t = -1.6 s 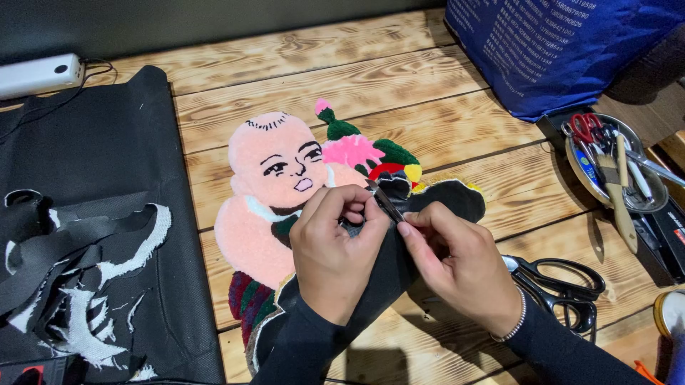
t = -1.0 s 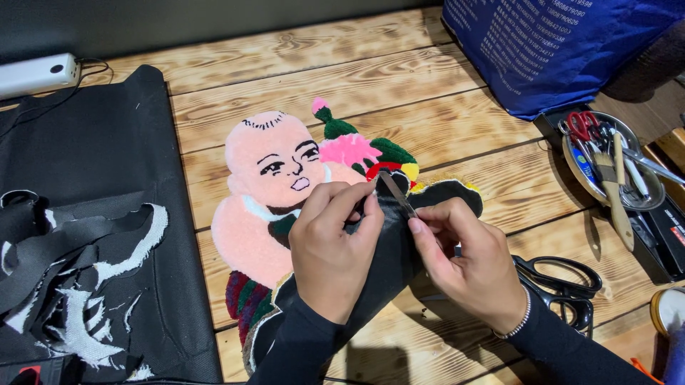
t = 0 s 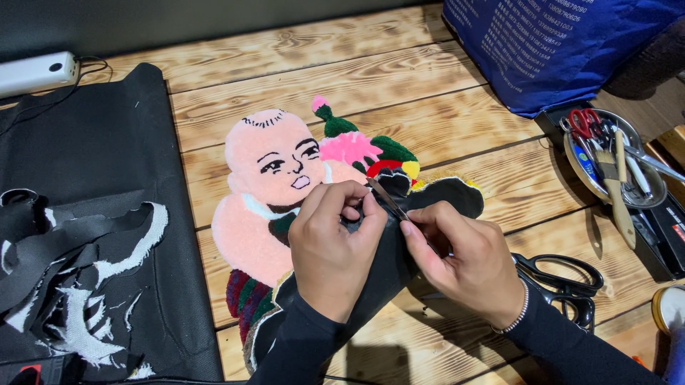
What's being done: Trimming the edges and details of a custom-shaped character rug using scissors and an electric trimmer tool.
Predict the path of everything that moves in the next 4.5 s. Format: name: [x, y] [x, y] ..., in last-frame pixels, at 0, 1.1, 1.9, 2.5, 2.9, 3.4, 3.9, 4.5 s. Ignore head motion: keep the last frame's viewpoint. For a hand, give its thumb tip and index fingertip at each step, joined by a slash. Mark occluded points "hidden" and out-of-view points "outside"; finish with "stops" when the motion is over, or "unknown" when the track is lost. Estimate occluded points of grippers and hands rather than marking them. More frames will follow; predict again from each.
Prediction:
right hand: [404, 232]/[413, 220] [402, 225]/[411, 214] [402, 224]/[409, 215] [409, 231]/[415, 217] [400, 228]/[405, 214] [398, 224]/[403, 213] [414, 219]/[415, 204] [411, 224]/[412, 206]

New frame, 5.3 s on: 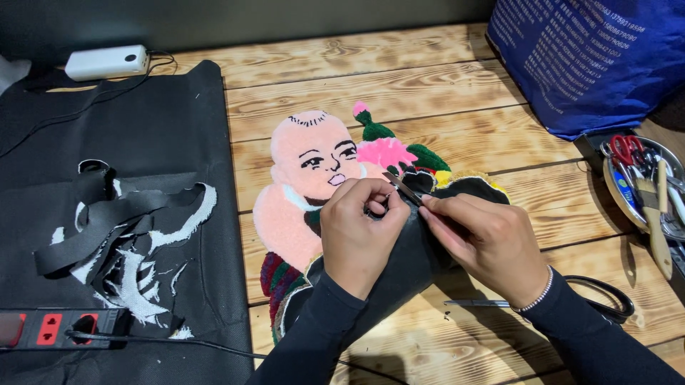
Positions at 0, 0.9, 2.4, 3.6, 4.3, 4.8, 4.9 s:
slim metal blade tool: [413, 197] [419, 192] [403, 197] [407, 201] [398, 196] [409, 197] [409, 202]
left hand: [395, 196]/[388, 192] [389, 198]/[379, 197] [380, 195]/[373, 190] [383, 200]/[375, 199] [383, 201]/[373, 200] stops
right hand: [427, 219]/[429, 203] [431, 214]/[434, 197] [421, 225]/[410, 200] [428, 227]/[416, 202] [421, 220]/[408, 196] [432, 220]/[423, 199] [432, 223]/[422, 203]

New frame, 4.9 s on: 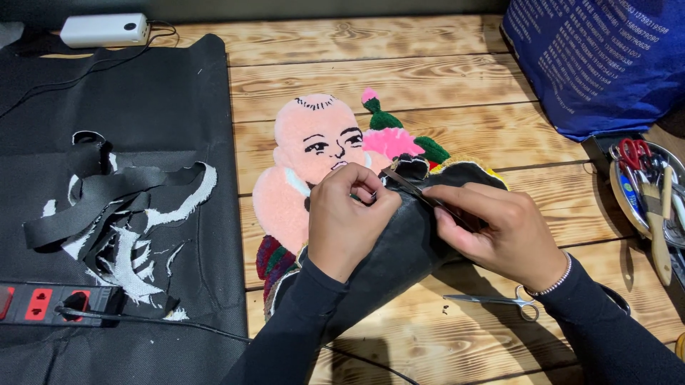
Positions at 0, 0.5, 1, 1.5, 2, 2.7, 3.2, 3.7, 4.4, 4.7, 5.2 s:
slim metal blade tool: [417, 192] [411, 194] [405, 192] [394, 189] [391, 182] [410, 154] [306, 123] [276, 106] [419, 174] [521, 161] [514, 232]
left hand: [390, 194]/[377, 193] [386, 191]/[374, 188] [370, 177]/[369, 176] [368, 173]/[371, 174] [368, 175]/[370, 177] [375, 171]/[379, 169] [358, 173]/[365, 164] [359, 169]/[367, 159] [372, 168]/[378, 161] [374, 165]/[381, 160] [368, 162]/[375, 159]
right hand: [439, 215]/[431, 194] [431, 215]/[421, 193] [421, 218]/[414, 191] [411, 218]/[403, 190] [415, 213]/[402, 185] [404, 184]/[406, 162] [321, 142]/[322, 133] [306, 120]/[293, 104] [442, 197]/[436, 169] [539, 176]/[525, 151] [513, 220]/[508, 203]

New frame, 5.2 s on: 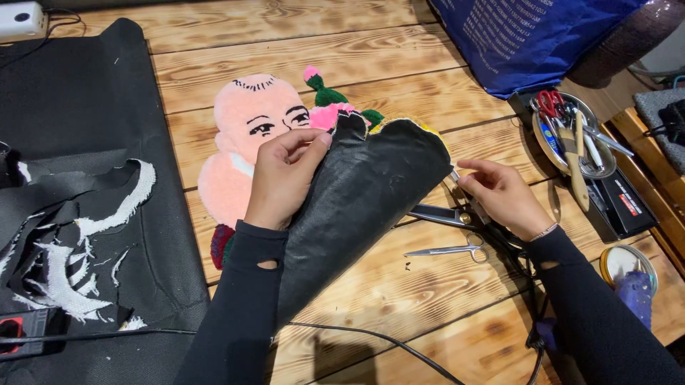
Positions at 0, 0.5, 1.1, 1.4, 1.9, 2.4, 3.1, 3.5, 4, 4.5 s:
small silver scissors: [449, 249] [439, 255] [465, 189] [445, 161] [411, 147] [410, 160] [425, 151] [425, 148] [424, 145] [425, 142]
left hand: [326, 141]/[331, 138] [326, 138]/[334, 138] [354, 155]/[338, 131] [356, 155]/[348, 139] [357, 161]/[351, 143] [363, 162]/[356, 144] [369, 163]/[363, 148] [371, 165]/[366, 149] stops
right hand: [461, 182]/[455, 167] [444, 262]/[438, 241] [469, 200]/[451, 190] [453, 186]/[436, 187] [451, 189]/[432, 185] [457, 199]/[451, 166] [494, 178]/[483, 147] [498, 174]/[482, 138] [496, 163]/[470, 129] [494, 160]/[468, 129]

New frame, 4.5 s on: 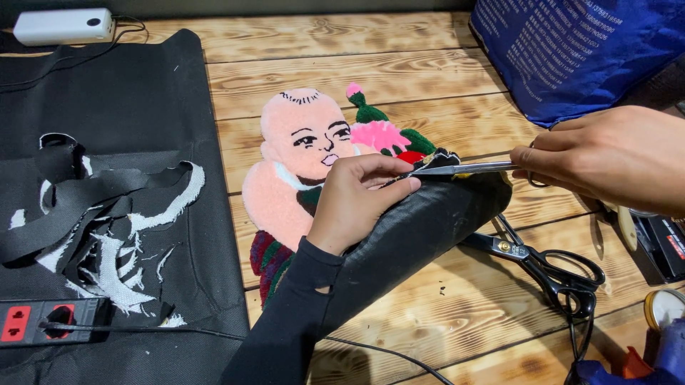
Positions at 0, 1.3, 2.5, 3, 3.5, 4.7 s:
small silver scissors: [472, 168] [477, 170] [486, 169] [483, 163] [490, 164] [503, 184]
left hand: [415, 185]/[411, 170] [418, 185]/[414, 168] [425, 193]/[416, 171] [427, 193]/[419, 172] [433, 196]/[425, 179] [447, 215]/[442, 197]
right hand: [537, 191]/[510, 157] [545, 192]/[523, 155] [562, 183]/[531, 149] [567, 167]/[539, 137] [581, 158]/[541, 132] [598, 183]/[551, 151]

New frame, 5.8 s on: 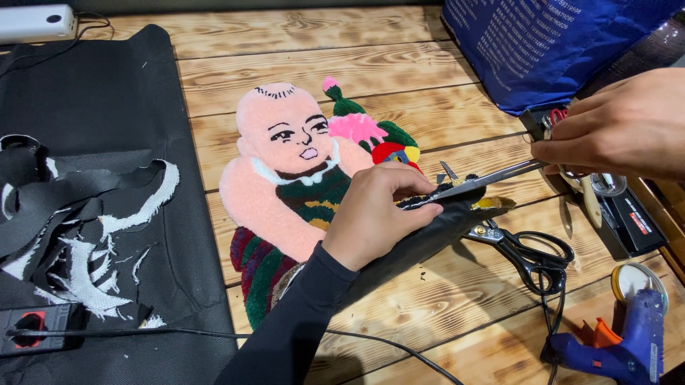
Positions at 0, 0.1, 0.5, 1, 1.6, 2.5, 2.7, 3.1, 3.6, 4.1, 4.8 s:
small silver scissors: [489, 179] [489, 179] [490, 181] [487, 181] [491, 182] [490, 183] [488, 182] [484, 185] [486, 187] [475, 190] [475, 188]
right hand: [576, 174]/[529, 151] [576, 173]/[531, 150] [569, 186]/[534, 156] [567, 186]/[529, 155] [571, 190]/[533, 155] [566, 192]/[534, 160] [561, 191]/[535, 160] [559, 196]/[530, 161] [560, 199]/[531, 164] [549, 206]/[517, 177] [540, 202]/[515, 178]

